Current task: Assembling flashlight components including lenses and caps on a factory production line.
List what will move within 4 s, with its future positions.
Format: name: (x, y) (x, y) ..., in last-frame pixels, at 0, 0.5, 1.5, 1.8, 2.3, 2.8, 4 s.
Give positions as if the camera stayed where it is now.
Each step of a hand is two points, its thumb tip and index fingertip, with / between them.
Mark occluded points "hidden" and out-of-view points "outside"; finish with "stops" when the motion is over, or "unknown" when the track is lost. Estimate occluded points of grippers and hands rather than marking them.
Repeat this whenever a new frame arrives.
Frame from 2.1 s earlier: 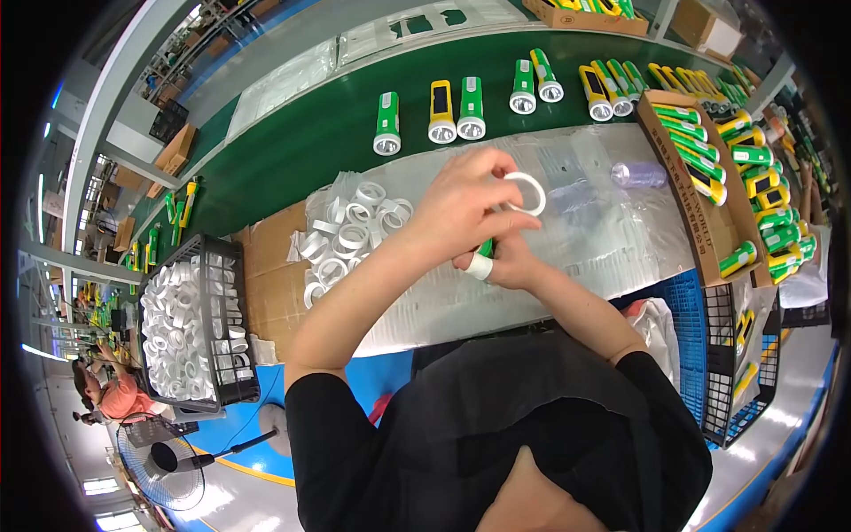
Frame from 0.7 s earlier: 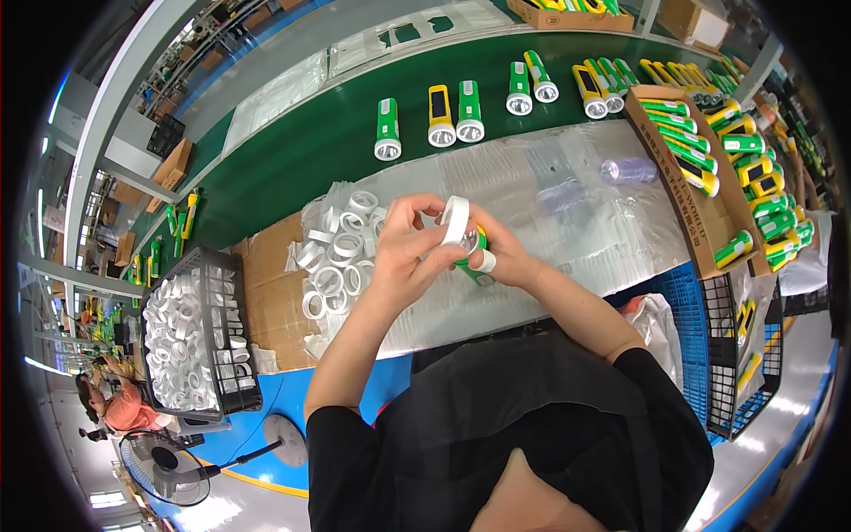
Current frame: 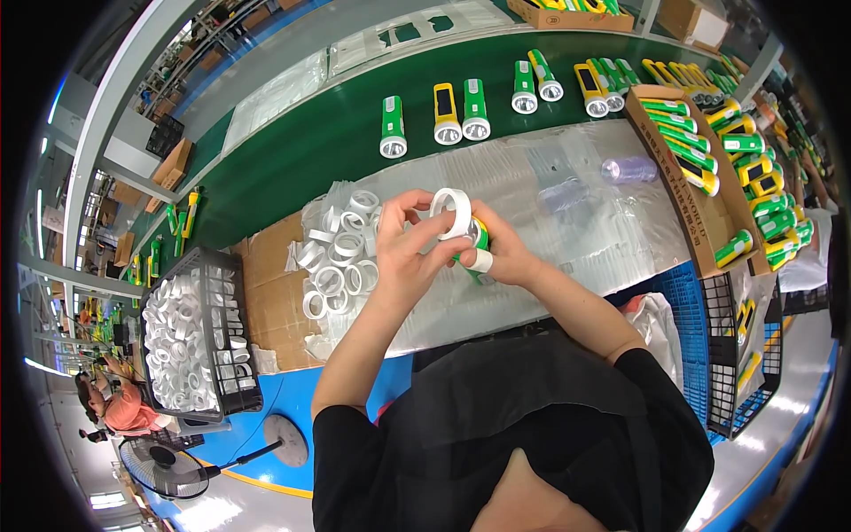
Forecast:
green and yellow solar flashlight: (477, 250) (479, 253) (500, 248) (497, 258) (491, 254) (489, 262) (490, 262)
white lens cap ring: (451, 214) (448, 225) (508, 230) (506, 216) (498, 204) (500, 211) (498, 215)
left hand: (462, 239)/(455, 218) (463, 258)/(451, 230) (513, 257)/(506, 232) (511, 249)/(506, 225) (507, 237)/(499, 209) (509, 241)/(502, 217) (509, 247)/(502, 220)
right hand: (454, 260)/(449, 216) (456, 251)/(452, 211) (548, 231)/(517, 219) (515, 237)/(524, 202) (495, 227)/(509, 196) (500, 235)/(527, 197) (500, 257)/(508, 208)

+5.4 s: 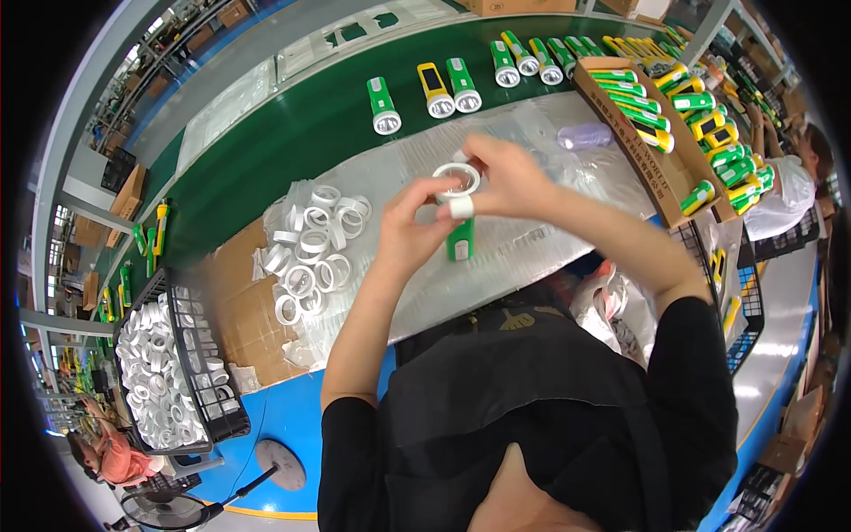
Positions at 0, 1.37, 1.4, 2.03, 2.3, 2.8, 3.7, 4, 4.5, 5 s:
green and yellow solar flashlight: (460, 231) (332, 122) (324, 118) (451, 233) (464, 249) (472, 250) (464, 252) (472, 244) (470, 241) (463, 246)
white lens cap ring: (456, 181) (295, 116) (287, 116) (422, 185) (435, 199) (444, 199) (430, 209) (437, 203) (431, 200) (423, 201)
left hand: (466, 217)/(456, 188) (328, 111)/(309, 108) (312, 105)/(291, 103) (413, 206)/(419, 176) (429, 218)/(435, 194) (435, 215)/(441, 195) (446, 212)/(443, 190) (433, 222)/(433, 202) (435, 219)/(427, 204) (381, 170)/(417, 187)
right hand: (452, 218)/(470, 177) (455, 173)/(447, 175) (455, 172)/(450, 173) (436, 227)/(432, 227) (449, 243)/(443, 241) unknown

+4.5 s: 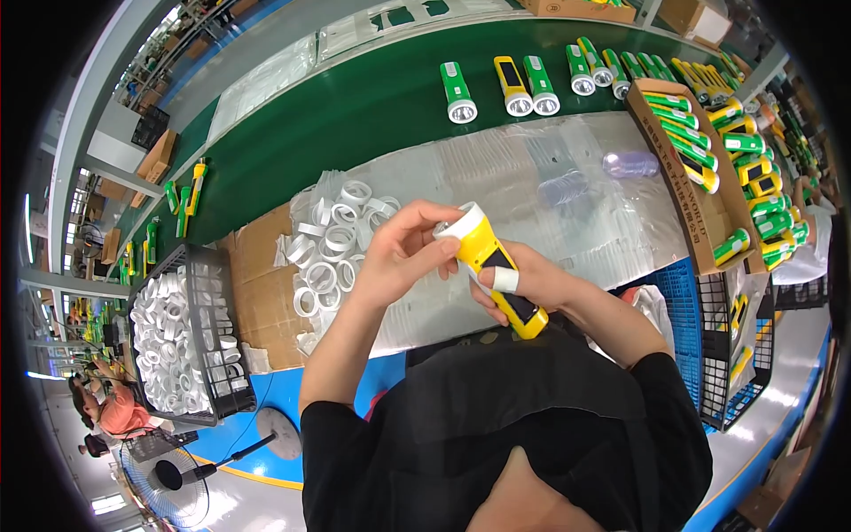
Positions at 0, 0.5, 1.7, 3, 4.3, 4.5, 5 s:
green and yellow solar flashlight: (495, 271) (487, 270) (512, 256) (528, 257) (475, 246) (471, 249) (468, 255)
white lens cap ring: (460, 222) (452, 218) (492, 201) (521, 200) (470, 191) (467, 197) (462, 206)
left hand: (461, 245)/(455, 227) (411, 181)/(448, 199) (434, 191)/(460, 181) (481, 223)/(486, 204) (450, 176)/(475, 180) (450, 182)/(473, 185) (443, 192)/(466, 191)
right hand: (476, 277)/(465, 272) (469, 259)/(462, 263) (500, 262)/(489, 249) (523, 239)/(502, 231) (772, 179)/(766, 173) (782, 175)/(776, 175) (774, 179)/(768, 182)

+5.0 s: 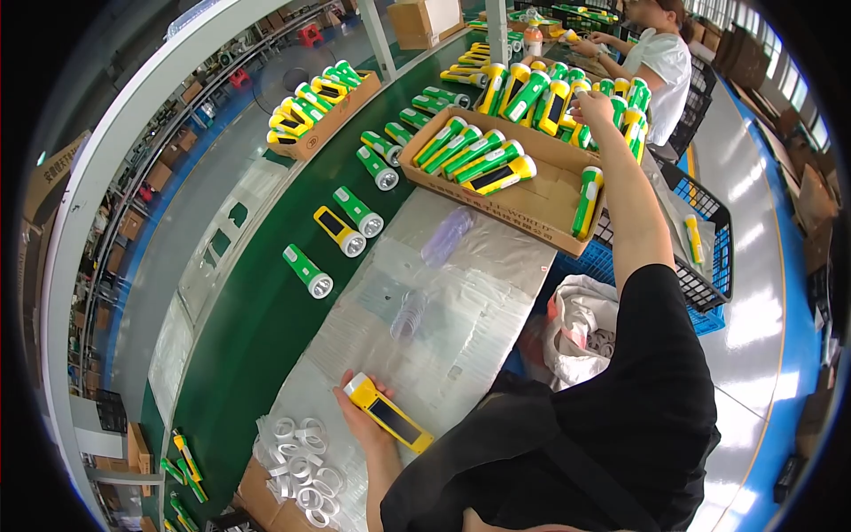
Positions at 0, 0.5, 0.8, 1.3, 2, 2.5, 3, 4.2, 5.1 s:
green and yellow solar flashlight: (388, 414) (387, 412) (386, 410) (387, 409) (389, 408) (385, 409) (375, 412) (365, 418) (365, 418)
white lens cap ring: (355, 384) (354, 382) (353, 381) (354, 379) (358, 377) (351, 378) (338, 388) (338, 402) (338, 402)
white wiping cloth: hidden hidden hidden (634, 17) (634, 17) (634, 17) (646, 30) (431, 380) (415, 327)
orange-labelled plastic bottle: (533, 40) (533, 40) (533, 40) (533, 40) (533, 40) (533, 40) (602, 88) (486, 369) (504, 245)
left hand: (333, 388)/(351, 370) (332, 386)/(351, 368) (331, 384)/(351, 367) (332, 384)/(353, 366) (335, 380)/(357, 364) (331, 382)/(344, 366) (335, 385)/(327, 380) (395, 351)/(415, 346) (372, 325)/(389, 315)
right hand: (576, 89)/(575, 96) (566, 90)/(565, 101) (568, 99)/(567, 106) (577, 101)/(575, 109) (609, 97)/(615, 98) (615, 88)/(636, 97) (590, 81)/(610, 72) (500, 384)/(496, 354) (496, 285)/(506, 239)

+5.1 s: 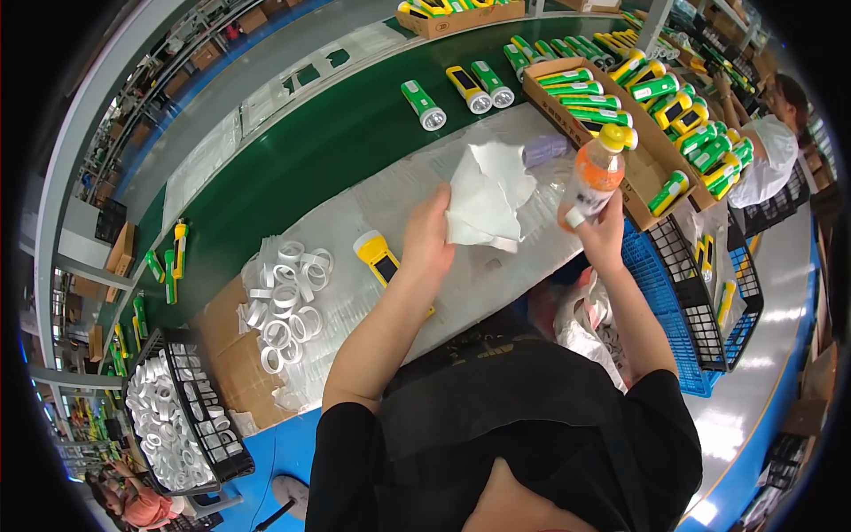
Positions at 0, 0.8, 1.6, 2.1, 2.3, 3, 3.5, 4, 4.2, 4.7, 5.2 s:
white wiping cloth: (488, 197) (482, 274) (439, 264) (389, 268) (378, 297) (351, 280) (360, 282) (363, 282) (362, 293) stops
left hand: (442, 181)/(459, 185) (472, 225)/(494, 234) (441, 279)/(439, 250) (403, 299)/(383, 271) (376, 306)/(360, 284) (364, 283)/(363, 266) (365, 295)/(375, 265) (366, 298)/(380, 268) (368, 303)/(385, 274) (366, 298)/(379, 270) (364, 297)/(379, 269)
right hand: (568, 210)/(594, 178) (529, 256)/(523, 212) (465, 202)/(456, 213) (431, 243)/(422, 256) (390, 299)/(386, 311) (406, 290)/(410, 243) (411, 295)/(409, 250) stops

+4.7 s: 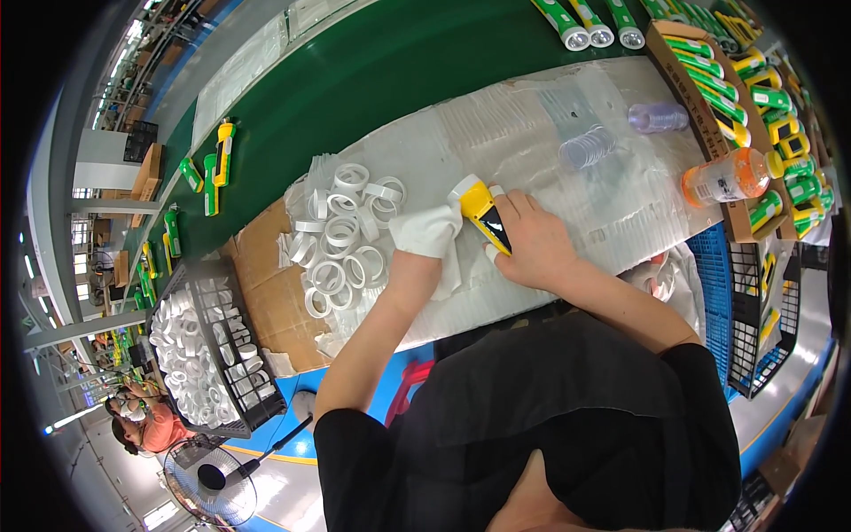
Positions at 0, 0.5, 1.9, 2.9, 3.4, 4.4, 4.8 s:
green and yellow solar flashlight: (489, 223) (488, 223) (510, 248) (557, 200) (459, 19) (597, 5) (597, 5)
white lens cap ring: (464, 186) (463, 185) hidden (525, 132) (461, 42) (578, 23) (578, 23)
white wiping cloth: (427, 233) (429, 227) (477, 199) (442, 214) (440, 238) (783, 145) (740, 167)
orange-labelled plastic bottle: (729, 177) (729, 177) (729, 177) (729, 177) (729, 177) (701, 175) (695, 188)
left hand: (438, 242)/(459, 213) (435, 241)/(460, 211) (504, 209)/(495, 196) (473, 220)/(466, 205) (457, 237)/(449, 228) (740, 164)/(757, 166) (720, 175)/(757, 176)
right hand: (496, 248)/(499, 201) (495, 247)/(499, 199) (507, 262)/(502, 214) (539, 228)/(551, 162) (468, 27)/(442, 16) (695, 178)/(722, 164) (699, 172)/(711, 153)

